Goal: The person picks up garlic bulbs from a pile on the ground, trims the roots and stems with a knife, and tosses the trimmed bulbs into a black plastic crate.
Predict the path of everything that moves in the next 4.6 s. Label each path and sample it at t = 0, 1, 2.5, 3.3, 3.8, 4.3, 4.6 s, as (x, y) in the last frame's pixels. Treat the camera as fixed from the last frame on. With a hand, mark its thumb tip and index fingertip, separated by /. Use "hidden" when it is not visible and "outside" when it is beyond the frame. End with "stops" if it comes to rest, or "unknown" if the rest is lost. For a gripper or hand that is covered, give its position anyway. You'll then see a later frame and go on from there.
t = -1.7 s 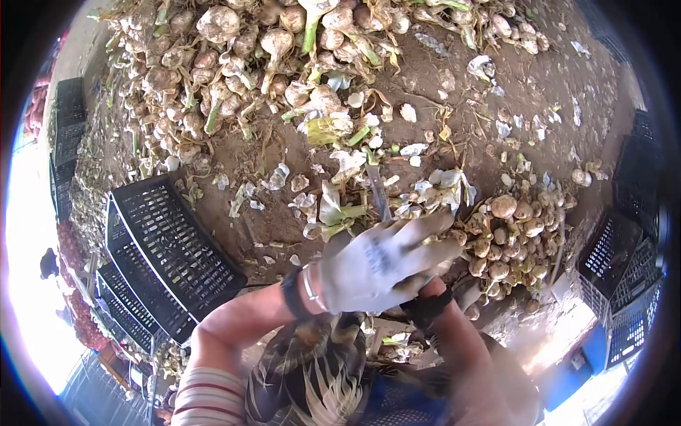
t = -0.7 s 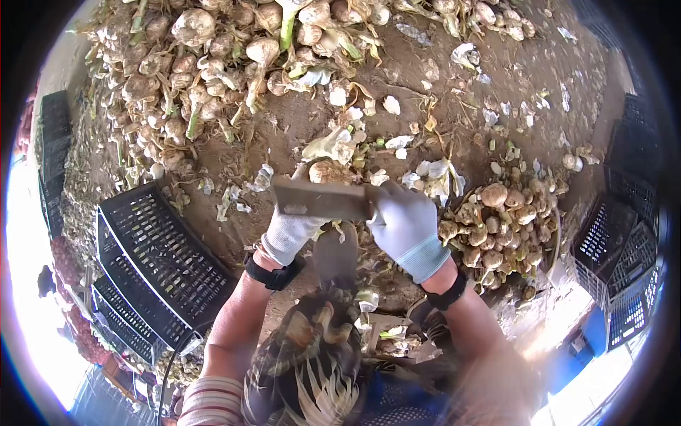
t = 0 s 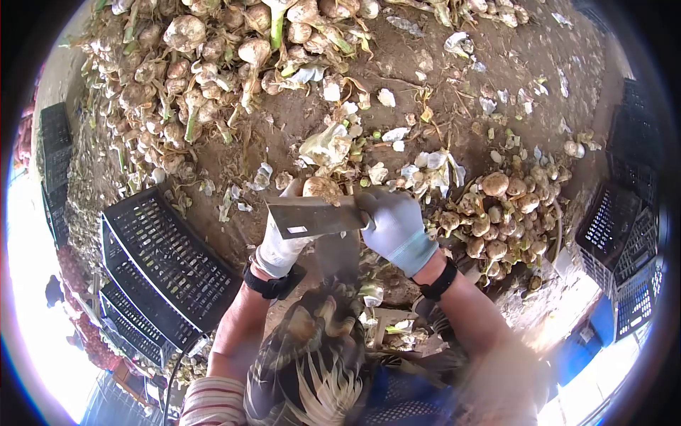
cleaver knife: (317, 217) (391, 165) (330, 212) (335, 194) (393, 166) (384, 117) (319, 197)
garlic bulb: (273, 82) (277, 71) (334, 189) (332, 211) hidden hidden hidden
garlic bulb: (253, 51) (253, 51) (253, 51) (253, 51) (258, 53) (330, 171) (330, 177)
left hand: (316, 205)/(318, 184) (285, 103)/(294, 72) (331, 222)/(319, 186) (337, 246)/(349, 228) (267, 72)/(242, 50) (345, 193)/(332, 147) (341, 210)/(336, 181)
right hand: (362, 210)/(365, 207) (380, 204)/(382, 200) (372, 210)/(371, 204) (371, 208)/(371, 203) (383, 212)/(384, 207) (349, 172)/(347, 157) (365, 205)/(366, 194)

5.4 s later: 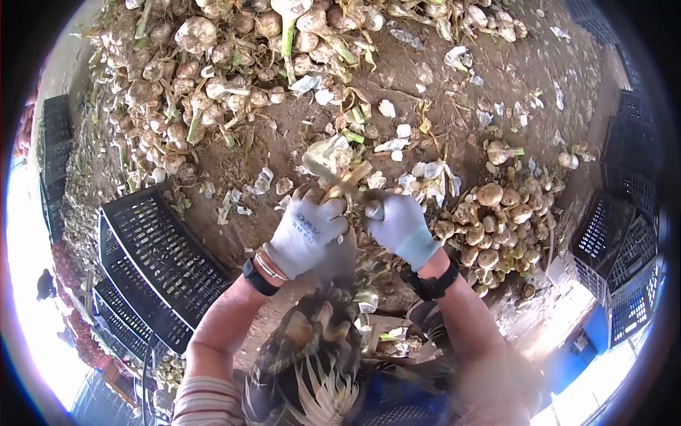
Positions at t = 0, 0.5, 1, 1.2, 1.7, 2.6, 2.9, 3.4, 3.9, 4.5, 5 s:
cleaver knife: (336, 181) (410, 170) (389, 154) (381, 134) (310, 218) (373, 195) (378, 150) (404, 135) (322, 189) (363, 184) (383, 175)
garlic bulb: (218, 87) (217, 85) (270, 146) (330, 191) (327, 195) hidden hidden hidden hidden hidden hidden
garlic bulb: hidden hidden (270, 114) (270, 114) (270, 114) (270, 114) (279, 105) (332, 117) (331, 168) (332, 193) hidden
garlic bulb: hidden hidden (230, 93) (230, 93) (230, 93) (230, 93) (230, 93) (230, 93) (230, 93) (230, 93) (274, 125)
left hand: (334, 232)/(346, 216) (248, 79)/(217, 80) (277, 163)/(268, 135) (325, 207)/(325, 168) (331, 220)/(328, 197) (348, 170)/(335, 136) (279, 118)/(270, 114) (342, 137)/(334, 107) (343, 196)/(329, 164) (332, 214)/(339, 200) (274, 100)/(252, 75)
right hand: (370, 212)/(370, 202) (390, 214)/(391, 211) (365, 205)/(365, 199) (346, 188)/(343, 180) (364, 225)/(360, 212) (366, 231)/(368, 222) (365, 195)/(364, 190) (377, 179)/(378, 171) (368, 203)/(370, 194) (368, 205)/(366, 191) (370, 217)/(372, 214)

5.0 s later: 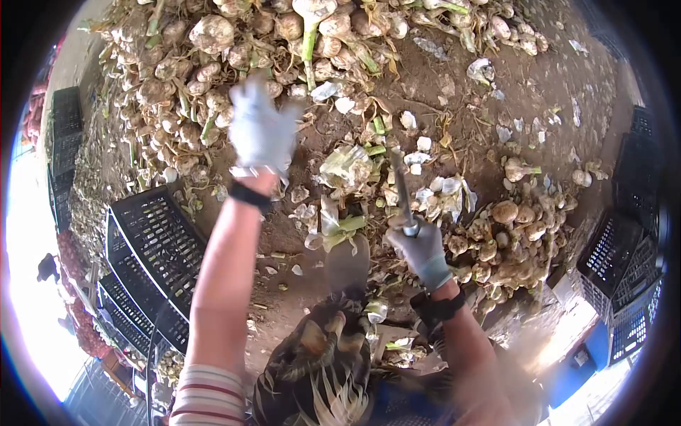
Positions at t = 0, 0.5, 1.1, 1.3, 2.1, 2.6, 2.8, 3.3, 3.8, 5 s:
cleaver knife: (401, 190) (415, 136) (335, 222) (339, 224) (387, 214) (418, 140) (397, 138) (325, 221) (320, 226) (405, 191)
garlic bulb: (295, 136) (358, 191) (352, 202) (353, 204) hidden hidden hidden hidden hidden hidden
garlic bulb: (272, 88) (272, 88) (272, 88) (272, 88) (272, 88) (335, 159) (346, 195) (339, 198) (344, 199) hidden
left hand: (294, 107)/(271, 80) (351, 209)/(365, 170) (347, 226)/(346, 204) (345, 229)/(349, 200) (357, 155)/(347, 117) (322, 175)/(323, 153) (351, 218)/(350, 182) (330, 225)/(322, 185) (331, 210)/(330, 179) (255, 133)/(244, 136)
right hand: (387, 232)/(388, 228) (375, 188)/(370, 176) (385, 232)/(385, 224) (389, 229)/(390, 221) (384, 243)/(384, 236) (377, 192)/(377, 178) (363, 200)/(363, 181) (374, 227)/(376, 220) (373, 234)/(378, 228) (388, 232)/(390, 225)

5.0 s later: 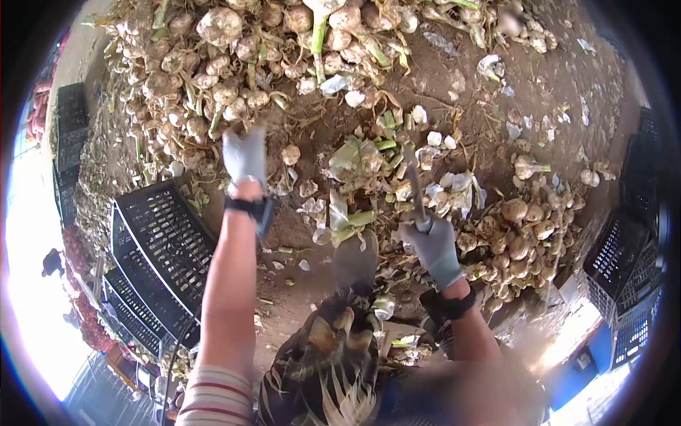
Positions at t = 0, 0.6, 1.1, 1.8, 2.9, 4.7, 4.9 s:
cleaver knife: (415, 186) (384, 142) (329, 235) (335, 246) (384, 194) (330, 225) (420, 215)
garlic bulb: (234, 110) (335, 203) (331, 202) (341, 219) (431, 240) hidden hidden
garlic bulb: hidden (239, 111) (239, 111) (239, 111) (239, 111) (342, 203) (344, 219)
left hand: (264, 126)/(252, 130) (349, 227)/(342, 190) (336, 227)/(322, 182) (346, 248)/(353, 208) (414, 284)/(444, 268) (339, 244)/(340, 211) (362, 249)/(351, 202)
right hand: (398, 227)/(400, 220) (356, 198)/(357, 183) (384, 226)/(385, 220) (383, 234)/(381, 226) (391, 225)/(383, 220) (378, 229)/(377, 223) (406, 223)/(409, 210)

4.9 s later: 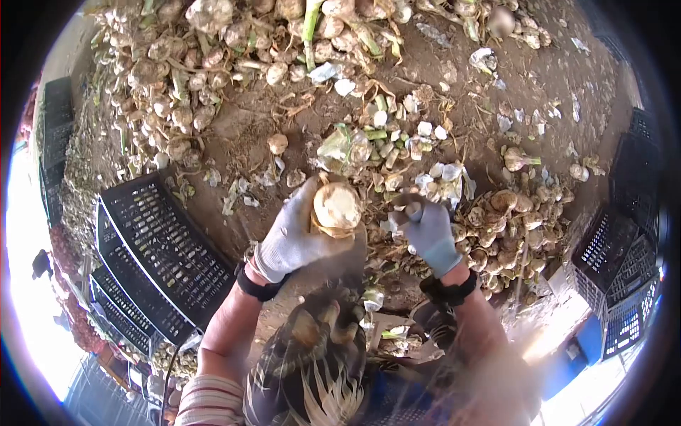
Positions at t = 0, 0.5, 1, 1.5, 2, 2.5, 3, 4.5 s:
cleaver knife: (411, 204) (370, 189) (402, 142) (309, 190) (313, 200) (329, 181) (393, 174) (307, 211)
garlic bulb: (336, 208) (399, 229) hidden hidden hidden hidden hidden hidden
garlic bulb: hidden hidden (280, 86) (323, 167) (329, 178) (328, 192) hidden hidden
garlic bulb: hidden hidden hidden (230, 94) (230, 94) (230, 94) (227, 96) (329, 187)
left hand: (354, 239)/(342, 191) (382, 270)/(411, 256) (282, 103)/(273, 76) (321, 197)/(311, 158) (322, 210)/(311, 160) (337, 221)/(356, 206) (236, 99)/(213, 102) (324, 220)/(320, 190)
right hand: (396, 213)/(400, 200) (381, 242)/(376, 239) (377, 190)/(375, 187) (368, 199)/(367, 187) (365, 208)/(366, 202) (362, 211)/(363, 201) (378, 217)/(379, 212) (368, 217)/(367, 209)

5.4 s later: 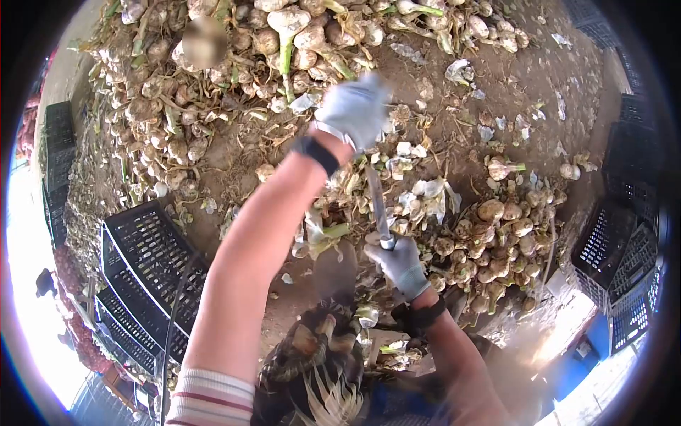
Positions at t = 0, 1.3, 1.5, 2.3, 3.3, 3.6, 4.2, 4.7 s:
cleaver knife: (378, 202) (344, 194) (322, 223) (373, 195) (333, 199) (326, 209) (402, 182) (391, 224)
garlic bulb: hidden (338, 203) (340, 200) (406, 233) hidden hidden hidden hidden
garlic bulb: (310, 38) (310, 38) (310, 38) (310, 38) (356, 179) (355, 183) (337, 238) (340, 216)
left hand: (378, 113)/(383, 93) (343, 225)/(336, 196) (340, 231)/(334, 202) (404, 289)/(413, 284) (352, 212)/(359, 185) (357, 217)/(353, 180) (359, 250)/(354, 211) (353, 254)/(360, 256)
right hand: (367, 248)/(370, 243) (369, 220)/(373, 205) (376, 229)/(371, 222) (374, 246)/(381, 246) (393, 216)/(387, 201) (379, 222)/(383, 212) (415, 211)/(419, 207) (378, 238)/(382, 233)

